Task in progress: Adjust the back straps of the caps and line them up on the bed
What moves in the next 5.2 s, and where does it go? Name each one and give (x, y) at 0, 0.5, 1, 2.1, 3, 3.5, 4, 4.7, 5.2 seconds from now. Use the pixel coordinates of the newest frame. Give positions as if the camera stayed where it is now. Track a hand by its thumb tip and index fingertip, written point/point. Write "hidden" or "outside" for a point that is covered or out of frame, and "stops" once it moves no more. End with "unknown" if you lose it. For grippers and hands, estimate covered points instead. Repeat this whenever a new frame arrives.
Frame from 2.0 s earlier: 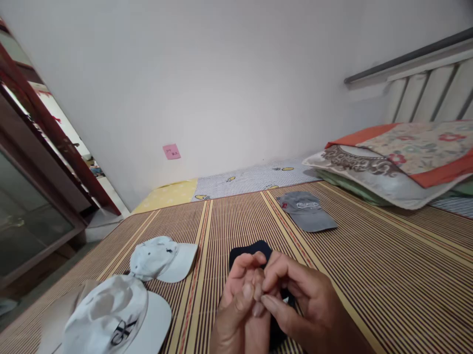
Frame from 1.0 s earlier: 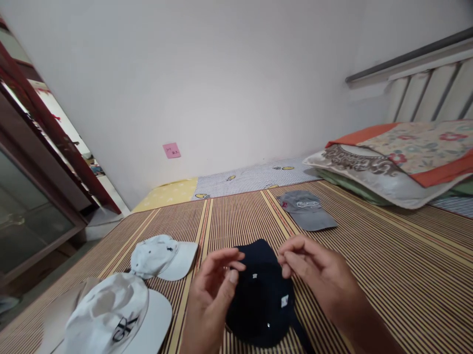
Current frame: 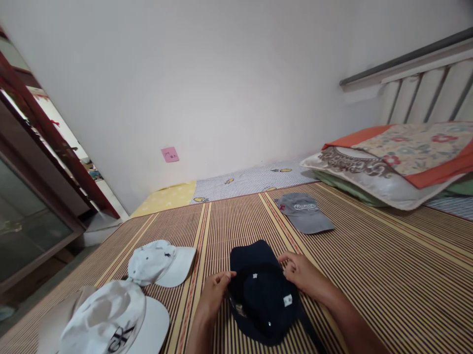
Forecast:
navy baseball cap: (262, 293) (261, 292) (264, 289) (256, 281) (250, 278) (255, 279) (251, 271) stops
left hand: (232, 270)/(237, 274) (239, 307)/(239, 280) (239, 294)/(238, 299) (236, 284)/(237, 289) (236, 287)/(239, 288) (238, 291)/(236, 292) (242, 298)/(240, 297) (243, 297)/(242, 299) (241, 303)/(243, 299)
right hand: (286, 274)/(277, 265) (287, 262)/(281, 262) (290, 273)/(282, 266) (291, 284)/(276, 271) (266, 287)/(259, 291) (272, 260)/(266, 265) (257, 285)/(259, 299) (255, 286)/(258, 297) (259, 292)/(259, 302)

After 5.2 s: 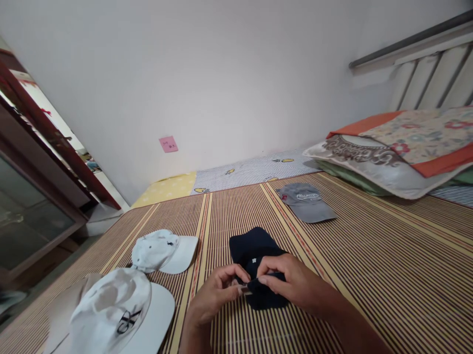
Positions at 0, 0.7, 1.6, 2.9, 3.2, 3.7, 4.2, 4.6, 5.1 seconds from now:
navy baseball cap: (254, 257) (255, 256) (255, 256) (260, 269) (262, 269) (257, 264) (259, 268) stops
left hand: (246, 289)/(247, 286) (249, 283)/(248, 286) (253, 284)/(256, 295) (256, 279)/(254, 287) (256, 280)/(253, 289) (255, 281)/(255, 289) (254, 275)/(253, 284) (250, 288)/(254, 281) (248, 282)/(246, 283)
right hand: (263, 279)/(264, 288) (266, 285)/(262, 292) (263, 284)/(263, 292) (273, 260)/(268, 268) (292, 280)/(282, 273) (270, 280)/(266, 288) (269, 264)/(263, 267) (299, 269)/(282, 264) (286, 300)/(270, 264)

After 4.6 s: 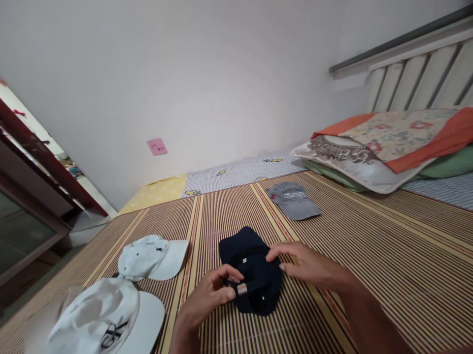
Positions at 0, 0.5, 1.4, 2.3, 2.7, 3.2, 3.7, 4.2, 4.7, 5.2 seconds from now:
navy baseball cap: (251, 269) (249, 269) (249, 269) (251, 270) (253, 272) (253, 274) (253, 274) (252, 275) (245, 263) (251, 278)
left hand: (237, 289)/(242, 282) (236, 283)/(235, 284) (236, 279)/(235, 282) (232, 279)/(233, 278) (231, 281)/(230, 285) (217, 261)/(220, 266) (219, 268)/(225, 266) (221, 283)/(232, 276) (215, 269)/(222, 258) (214, 265)/(215, 250)
right hand: (284, 267)/(269, 263) (272, 297)/(258, 264) (271, 288)/(263, 280) (281, 286)/(266, 270) (274, 270)/(271, 273) (276, 241)/(273, 246) (281, 248)/(270, 246) (276, 256)/(266, 255) (276, 246)/(268, 246) (284, 244)/(270, 239)

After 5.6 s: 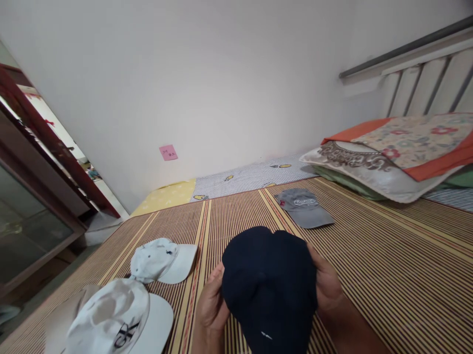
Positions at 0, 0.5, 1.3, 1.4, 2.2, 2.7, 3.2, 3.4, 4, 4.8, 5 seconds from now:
navy baseball cap: (269, 287) (279, 293) (269, 292) (271, 293) (274, 291) (275, 292) (279, 287) (281, 287) (277, 287) (272, 286) (269, 287)
left hand: (231, 269)/(230, 259) (235, 280)/(236, 272) (221, 270)/(246, 267) (228, 270)/(251, 268) (225, 261)/(244, 252) (218, 264)/(243, 254) (233, 263)/(258, 255) (230, 263)/(257, 255) (226, 264)/(243, 249) stops
right hand: (300, 243)/(284, 247) (299, 233)/(277, 235) (289, 234)/(261, 246) (290, 234)/(262, 244) (296, 234)/(271, 238) (300, 234)/(283, 228) unknown

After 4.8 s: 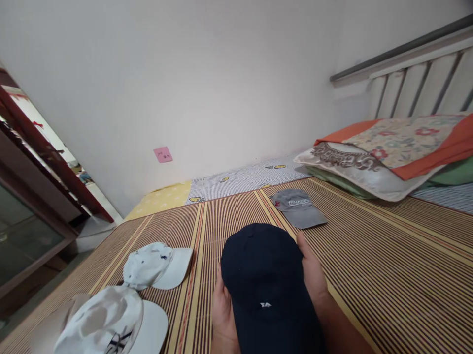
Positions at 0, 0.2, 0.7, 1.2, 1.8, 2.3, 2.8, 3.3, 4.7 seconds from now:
navy baseball cap: (266, 289) (264, 290) (251, 292) (267, 283) (254, 282) (255, 283) (255, 282) (259, 282) (214, 282)
left hand: (221, 268)/(241, 256) (222, 267)/(240, 253) (209, 267)/(231, 248) (228, 263)/(261, 256) (212, 266)/(242, 254) (216, 268)/(245, 250) (216, 268)/(242, 250) (216, 268)/(244, 249) (180, 270)/(204, 256)
right hand: (291, 232)/(262, 236) (292, 231)/(262, 232) (272, 241)/(248, 245) (290, 229)/(265, 228) (275, 239)/(246, 244) (276, 246)/(244, 245) (273, 248)/(243, 245) (280, 237)/(247, 240) (256, 296)/(235, 271)

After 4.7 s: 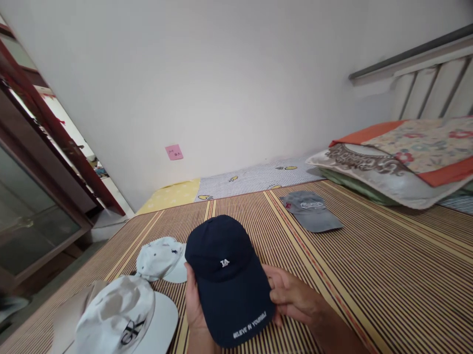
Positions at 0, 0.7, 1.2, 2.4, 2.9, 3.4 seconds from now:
navy baseball cap: (228, 278) (265, 219) (267, 199) (270, 215) stops
left hand: (192, 264)/(216, 253) (237, 261)/(244, 255) (238, 261)/(243, 258) stops
right hand: (269, 296)/(247, 269) (289, 236)/(285, 226) (281, 211)/(281, 207) (320, 228)/(319, 231) (322, 216)/(319, 217) (325, 228)/(322, 225)

